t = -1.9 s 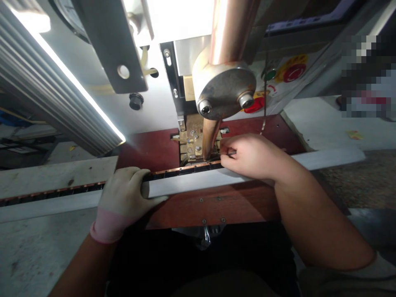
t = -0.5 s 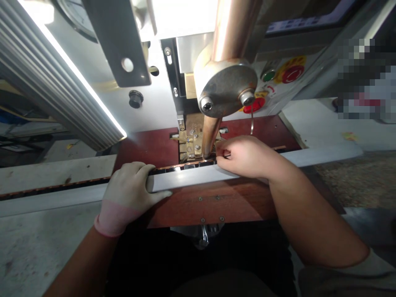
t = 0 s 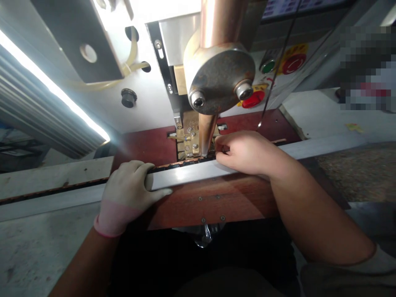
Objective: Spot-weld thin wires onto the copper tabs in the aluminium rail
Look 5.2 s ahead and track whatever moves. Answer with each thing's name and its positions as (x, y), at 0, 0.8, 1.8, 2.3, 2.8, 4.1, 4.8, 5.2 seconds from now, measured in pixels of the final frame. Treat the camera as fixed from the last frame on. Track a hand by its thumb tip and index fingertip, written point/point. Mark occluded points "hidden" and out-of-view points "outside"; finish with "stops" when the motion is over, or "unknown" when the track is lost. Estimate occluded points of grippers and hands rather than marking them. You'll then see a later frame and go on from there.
thin shiny metal wire strip: (267, 101) (260, 100) (249, 105) (260, 103) (256, 106) (259, 99) (255, 104) (271, 97)
left hand: (169, 188)/(154, 169) (152, 191)/(140, 173) (161, 193)/(146, 176) (165, 192)/(148, 173) (165, 192)/(150, 170) (153, 190)/(141, 172) (152, 190)/(141, 172) (165, 194)/(150, 178)

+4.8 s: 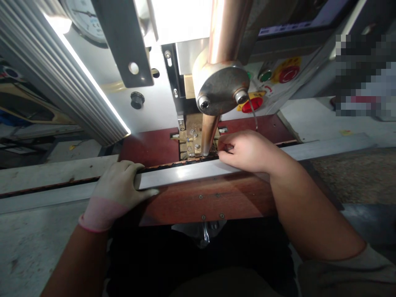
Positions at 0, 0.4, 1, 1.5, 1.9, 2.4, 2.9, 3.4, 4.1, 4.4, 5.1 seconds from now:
long aluminium rail with copper tabs: (186, 172) (189, 180) (189, 181) (189, 179) (189, 179) (189, 179) (189, 179) (188, 176) (188, 174) stops
thin shiny metal wire strip: (253, 109) (268, 104) (257, 108) (250, 112) (260, 106) (250, 112) (254, 108) (255, 108) (255, 110) (252, 113) (258, 108)
left hand: (155, 188)/(145, 170) (168, 192)/(153, 176) (169, 190)/(155, 174) (169, 190)/(155, 174) (169, 190)/(154, 172) (169, 190)/(154, 173) (169, 190)/(154, 173) (168, 190)/(156, 170) (169, 188)/(156, 168) (169, 187)/(157, 167) (157, 188)/(146, 171)
right hand: (222, 152)/(220, 154) (220, 153)/(220, 156) (217, 156)/(220, 161) (222, 156)/(225, 161) (219, 155)/(222, 160) (215, 155)/(219, 160) (220, 158)/(226, 163) (221, 156)/(224, 162) (222, 154)/(222, 157) (221, 153)/(219, 155) (220, 152)/(218, 153)

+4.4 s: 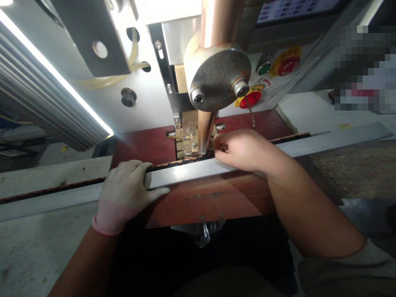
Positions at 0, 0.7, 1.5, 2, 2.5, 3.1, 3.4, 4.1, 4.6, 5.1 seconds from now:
long aluminium rail with copper tabs: (186, 172) (186, 171) (189, 177) (190, 179) (190, 175) (190, 172) (190, 171) (191, 171) (191, 174) (192, 180)
thin shiny metal wire strip: (251, 108) (256, 102) (258, 100) (251, 105) (256, 102) (259, 103) (262, 100) (259, 103) (251, 105) (256, 104)
left hand: (166, 187)/(153, 168) (153, 189)/(141, 171) (160, 192)/(144, 175) (166, 190)/(149, 172) (166, 189)/(152, 170) (167, 186)/(152, 165) (168, 186)/(153, 165) (150, 190)/(140, 171) (150, 192)/(140, 175) (164, 191)/(148, 175)

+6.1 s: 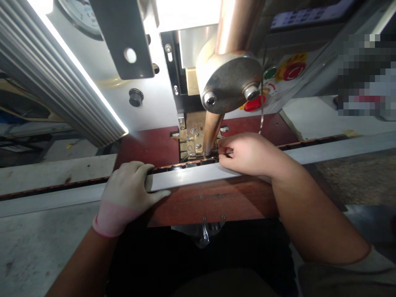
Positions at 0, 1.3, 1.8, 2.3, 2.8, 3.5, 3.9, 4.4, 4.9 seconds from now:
thin shiny metal wire strip: (262, 106) (275, 103) (262, 102) (256, 108) (265, 105) (273, 108) (263, 106) (270, 105) (273, 104)
left hand: (167, 189)/(154, 169) (155, 188)/(145, 170) (158, 192)/(147, 173) (170, 190)/(154, 174) (169, 190)/(153, 174) (169, 190)/(153, 174) (170, 190)/(153, 173) (168, 189)/(156, 168) (170, 187)/(156, 168)

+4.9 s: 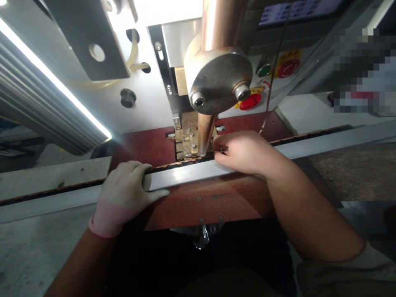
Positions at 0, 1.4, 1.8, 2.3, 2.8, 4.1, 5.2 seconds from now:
thin shiny metal wire strip: (268, 103) (258, 99) (258, 102) (254, 105) (256, 106) (254, 103) (267, 102)
left hand: (166, 189)/(152, 170) (152, 195)/(140, 176) (162, 193)/(146, 176) (163, 192)/(148, 175) (164, 192)/(149, 171) (148, 193)/(136, 173) (51, 188)/(55, 194)
right hand: (218, 152)/(218, 153) (222, 152)/(221, 153) (214, 155)/(215, 158) (218, 157)/(222, 160) (218, 157)/(221, 160) (217, 153)/(215, 154) (218, 159)/(220, 162)

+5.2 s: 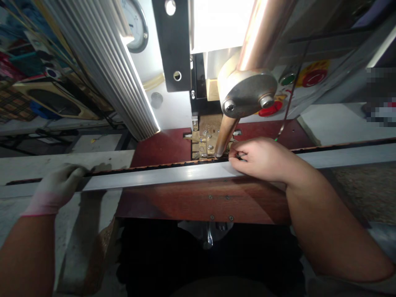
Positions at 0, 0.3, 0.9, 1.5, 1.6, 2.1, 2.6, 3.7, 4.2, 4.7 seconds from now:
long aluminium rail with copper tabs: (210, 171) (211, 171) (210, 181) (211, 180) (211, 179) (210, 174) (211, 174) (210, 171) stops
thin shiny metal wire strip: (288, 109) (285, 105) (292, 110) (279, 113) (281, 113) (281, 112) (285, 109) (285, 114) (295, 112) (282, 115)
left hand: (89, 170)/(90, 176) (169, 186)/(160, 166) (175, 190)/(164, 171) (179, 190)/(167, 170) (178, 189)/(167, 169) (178, 187)/(170, 169) (179, 185)/(170, 167) (180, 184)/(171, 165) (176, 184)/(167, 166) (179, 185)/(168, 167)

